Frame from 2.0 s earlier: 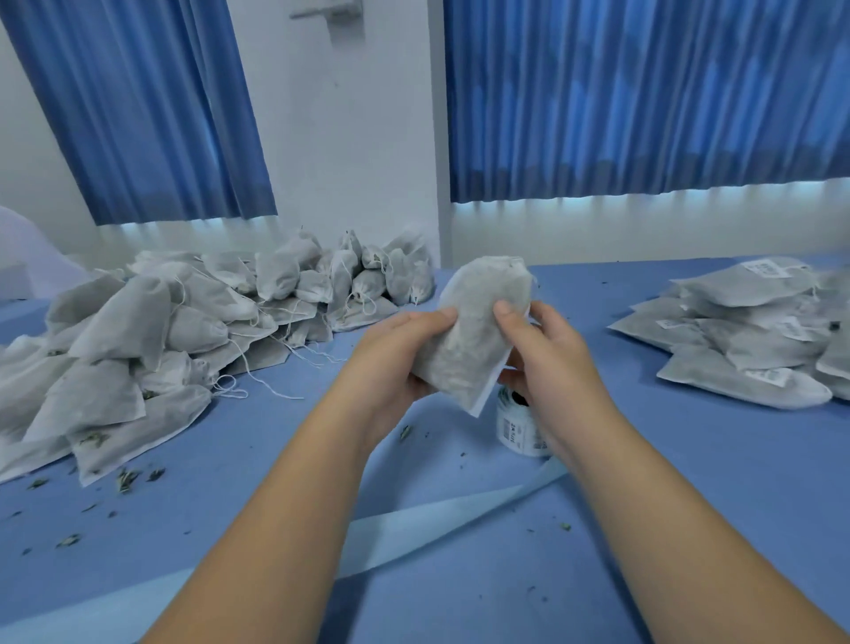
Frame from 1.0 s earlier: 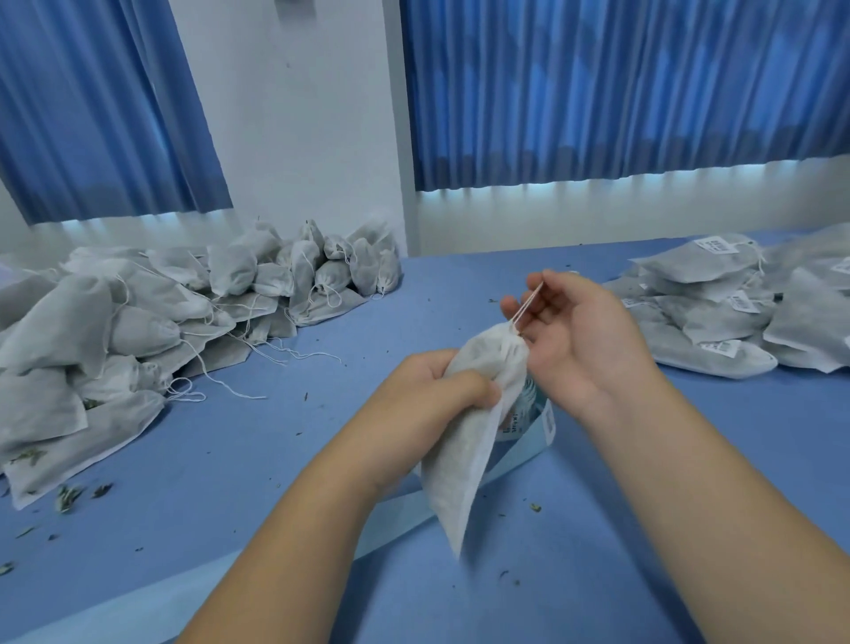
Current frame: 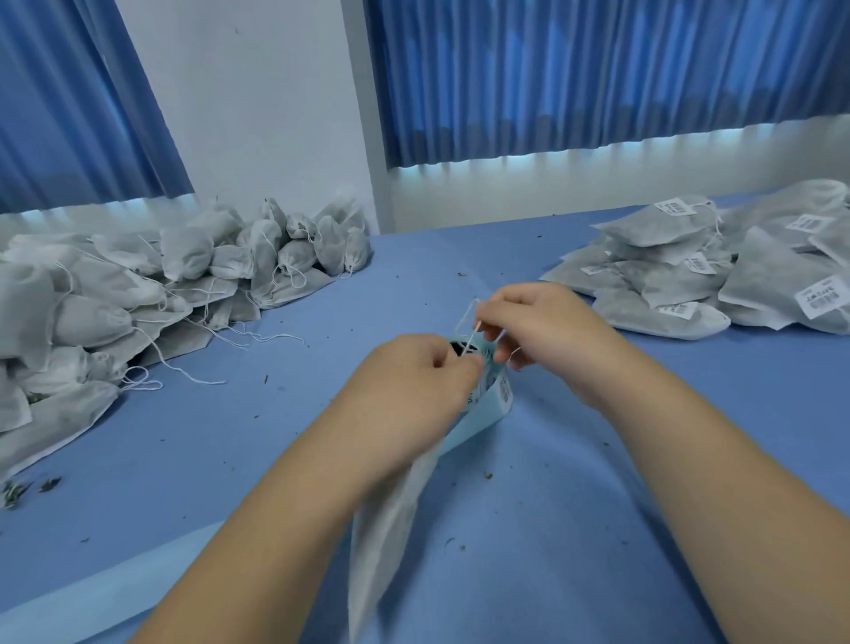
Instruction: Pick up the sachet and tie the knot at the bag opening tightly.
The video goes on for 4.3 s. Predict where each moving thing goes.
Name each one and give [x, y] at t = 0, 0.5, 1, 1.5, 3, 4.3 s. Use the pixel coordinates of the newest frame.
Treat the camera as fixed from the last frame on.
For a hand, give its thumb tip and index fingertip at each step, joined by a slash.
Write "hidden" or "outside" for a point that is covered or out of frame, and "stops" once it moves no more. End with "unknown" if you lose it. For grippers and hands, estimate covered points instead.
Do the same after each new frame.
white drawstring sachet: [392, 518] [357, 594] [317, 518] [281, 451] [330, 458] [320, 497]
roll of barcode labels with blue backing strip: [478, 372] [465, 370] [461, 363] [451, 350] [417, 343] [417, 343]
left hand: [475, 354]/[453, 393] [426, 395]/[413, 425] [341, 389]/[329, 411] [382, 335]/[388, 359] [396, 340]/[406, 366] [419, 380]/[413, 413]
right hand: [480, 313]/[475, 331] [458, 340]/[469, 365] [456, 387]/[457, 362] [450, 372]/[442, 348] [408, 368]/[399, 389] [424, 392]/[417, 401]

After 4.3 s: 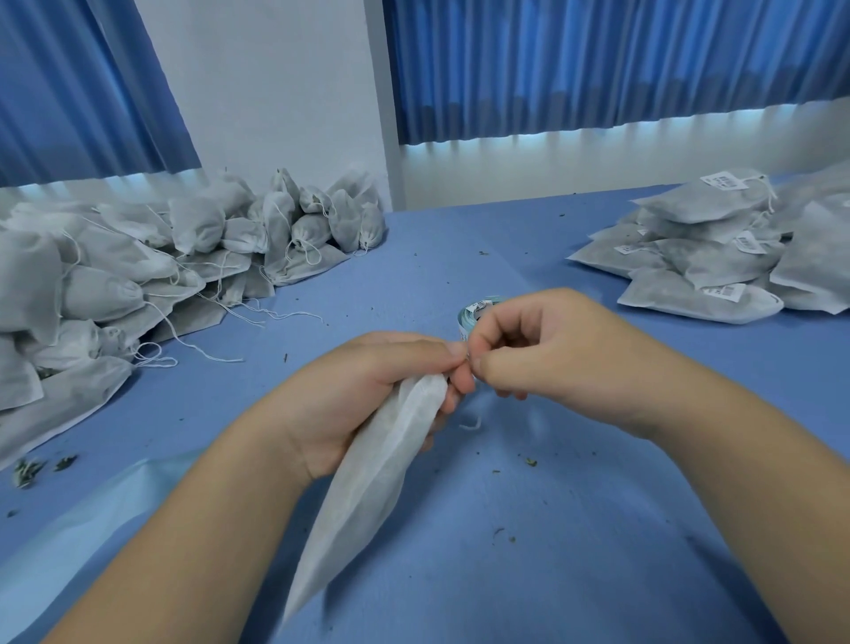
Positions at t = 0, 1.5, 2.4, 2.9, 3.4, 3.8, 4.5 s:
white drawstring sachet: [365, 485] [388, 490] [388, 486] [393, 480] [397, 484] [382, 470] [388, 458]
left hand: [471, 360]/[465, 396] [450, 345]/[450, 370] [451, 344]/[450, 370] [452, 339]/[451, 368] [459, 340]/[456, 366] [444, 327]/[447, 350] [430, 311]/[430, 336]
right hand: [474, 373]/[467, 383] [462, 358]/[455, 371] [466, 346]/[459, 351] [449, 349]/[456, 353] [459, 353]/[456, 365] [491, 329]/[506, 341] [501, 323]/[518, 323]

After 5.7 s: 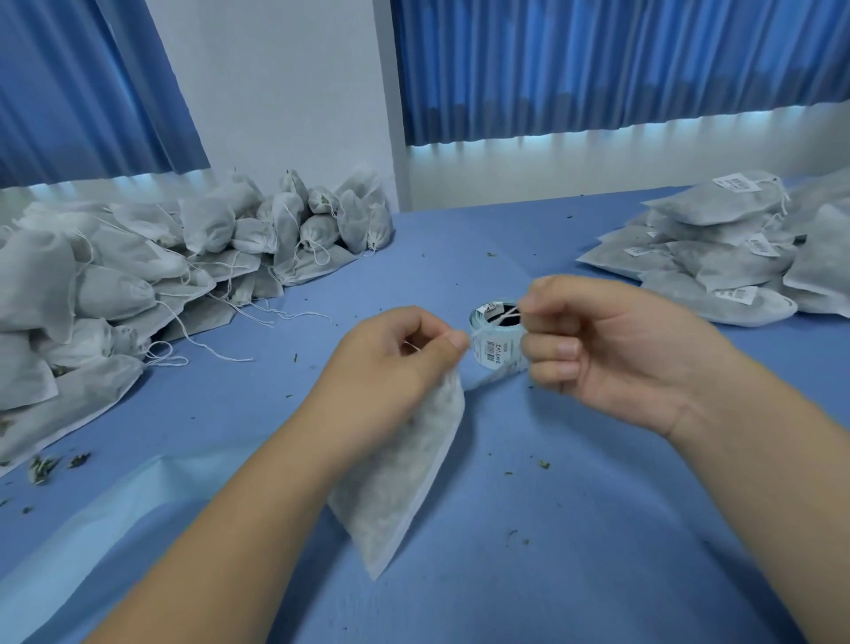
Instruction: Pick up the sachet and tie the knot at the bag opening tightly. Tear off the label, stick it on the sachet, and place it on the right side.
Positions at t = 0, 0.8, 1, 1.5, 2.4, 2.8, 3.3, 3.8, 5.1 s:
white drawstring sachet: [401, 467] [463, 404] [452, 396] [422, 356] [389, 424] [384, 425] [390, 433] [387, 433] [397, 396]
left hand: [463, 335]/[459, 353] [474, 333]/[452, 369] [452, 310]/[460, 352] [416, 327]/[434, 327] [404, 389]/[413, 395] [397, 397]/[403, 393] [403, 398]/[417, 394] [398, 401]/[408, 400] [400, 367]/[409, 356]
right hand: [511, 312]/[576, 306] [465, 337]/[493, 340] [458, 364]/[459, 367] [515, 292]/[498, 292] [500, 359]/[500, 375] [480, 385]/[468, 391] [456, 393]/[466, 404] [466, 387]/[447, 384] [500, 371]/[460, 327]

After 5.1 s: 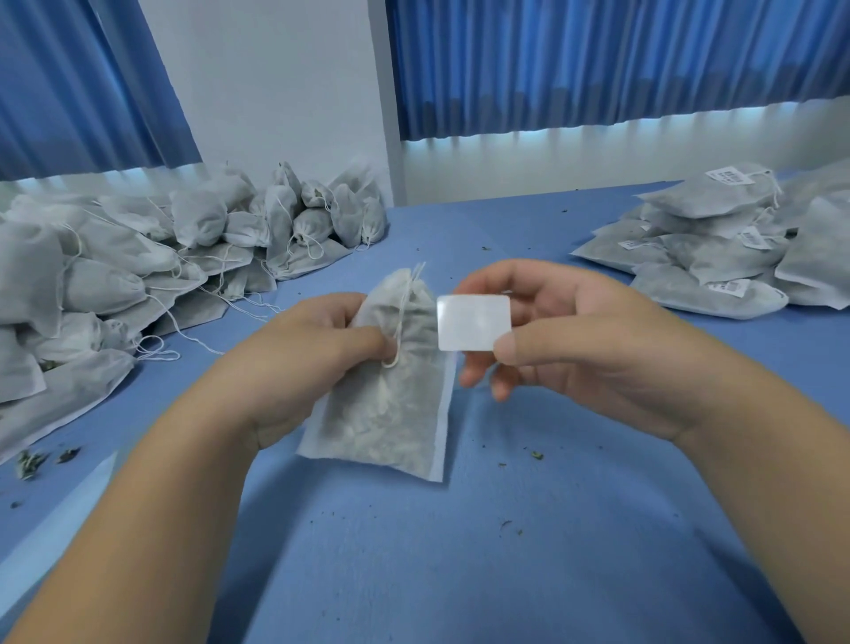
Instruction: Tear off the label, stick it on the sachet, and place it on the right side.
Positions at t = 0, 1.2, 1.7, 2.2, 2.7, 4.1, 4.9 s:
white drawstring sachet: [390, 388] [434, 421] [420, 390] [436, 364] [488, 376] outside hidden
left hand: [393, 358]/[403, 348] [442, 387]/[470, 381] [427, 346]/[452, 342] [443, 301]/[448, 321] [490, 342]/[484, 313] [840, 203]/outside [366, 297]/[367, 300]
right hand: [492, 362]/[453, 317] [480, 351]/[451, 358] [482, 364]/[421, 339] [445, 337]/[475, 296] [478, 281]/[473, 326] outside [458, 274]/[426, 263]

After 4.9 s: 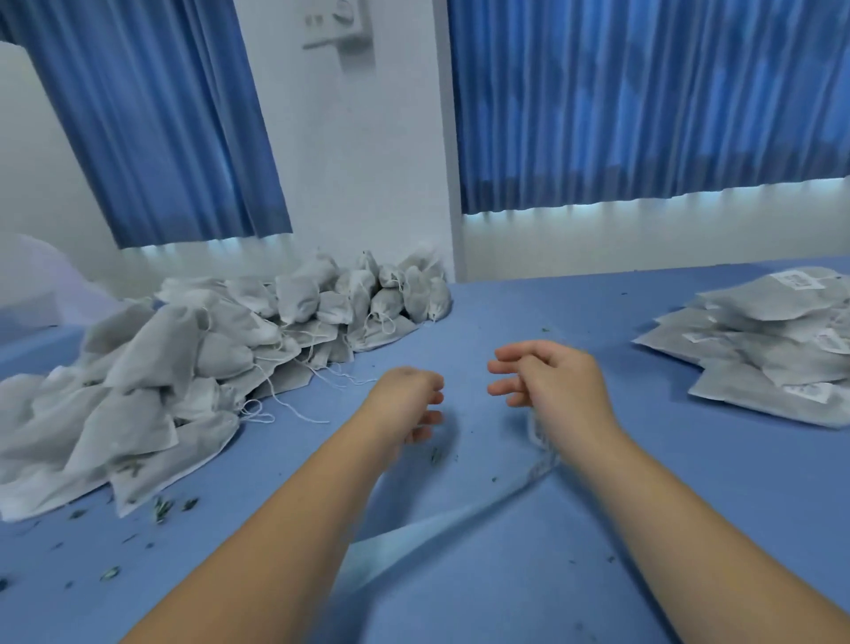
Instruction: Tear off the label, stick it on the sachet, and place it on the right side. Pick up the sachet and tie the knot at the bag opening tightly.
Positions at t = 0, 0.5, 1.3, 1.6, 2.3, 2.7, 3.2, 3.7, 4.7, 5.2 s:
white drawstring sachet: [282, 378] [282, 378] [286, 371] [322, 364] [458, 338] [544, 317] [509, 338] [603, 296] [659, 321] [603, 355]
roll of barcode labels with blue backing strip: [539, 432] [539, 432] [539, 432] [539, 432] [539, 432] [539, 432] [539, 432] [539, 432] [561, 418] [560, 419]
left hand: [440, 383]/[442, 385] [340, 371]/[338, 352] [333, 370]/[328, 350] [344, 345]/[342, 349] [426, 293]/[431, 292] [483, 273]/[510, 269] [511, 336]/[520, 350] [575, 431]/[560, 418] [465, 483]/[473, 479] [429, 494]/[433, 500]
right hand: [525, 368]/[497, 358] [468, 393]/[442, 384] [467, 398]/[444, 397] [465, 401]/[443, 400] [506, 367]/[512, 342] [517, 366]/[530, 341] [512, 350]/[511, 367] [632, 287]/[651, 324] [678, 305]/[705, 336] [624, 334]/[638, 362]

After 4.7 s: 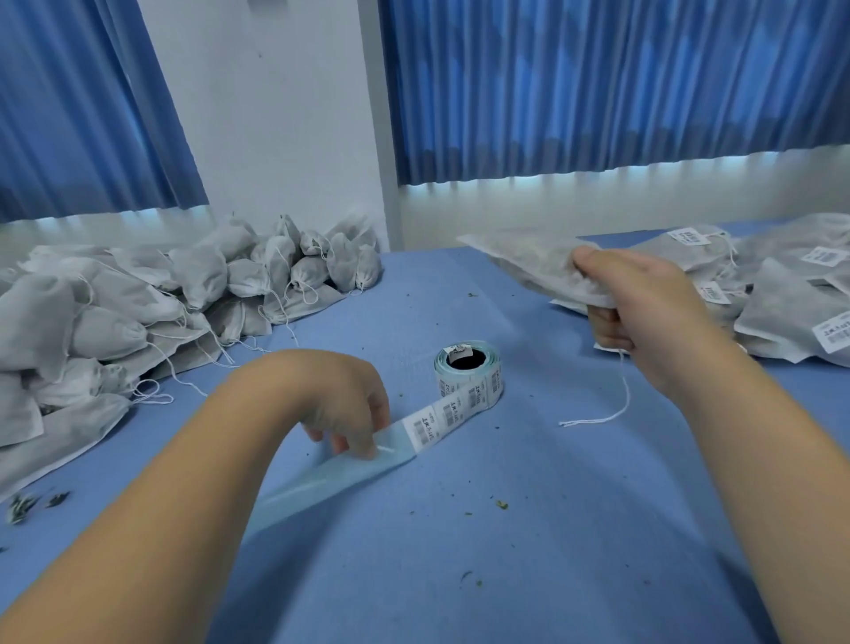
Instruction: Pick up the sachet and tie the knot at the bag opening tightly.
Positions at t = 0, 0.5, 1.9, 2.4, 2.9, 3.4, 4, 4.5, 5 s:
white drawstring sachet: [542, 266] [492, 303] [349, 510] [344, 478] [336, 495] [329, 500] [337, 506] [339, 510] [346, 496]
roll of barcode labels with blue backing strip: [469, 376] [466, 377] [432, 368] stops
left hand: [371, 448]/[379, 443] [332, 462]/[337, 468] [421, 412]/[450, 425] [413, 371]/[437, 394] [424, 385]/[444, 404] [410, 390]/[395, 408] [423, 390]/[416, 421] [424, 400]/[415, 413] [418, 376]/[408, 394]
right hand: [573, 256]/[595, 284] [523, 287]/[536, 315] [444, 410]/[455, 428] [423, 365]/[434, 382] [441, 366]/[435, 386] [423, 386]/[416, 403] [430, 396]/[425, 409] [440, 407]/[435, 424] [415, 383]/[437, 372]

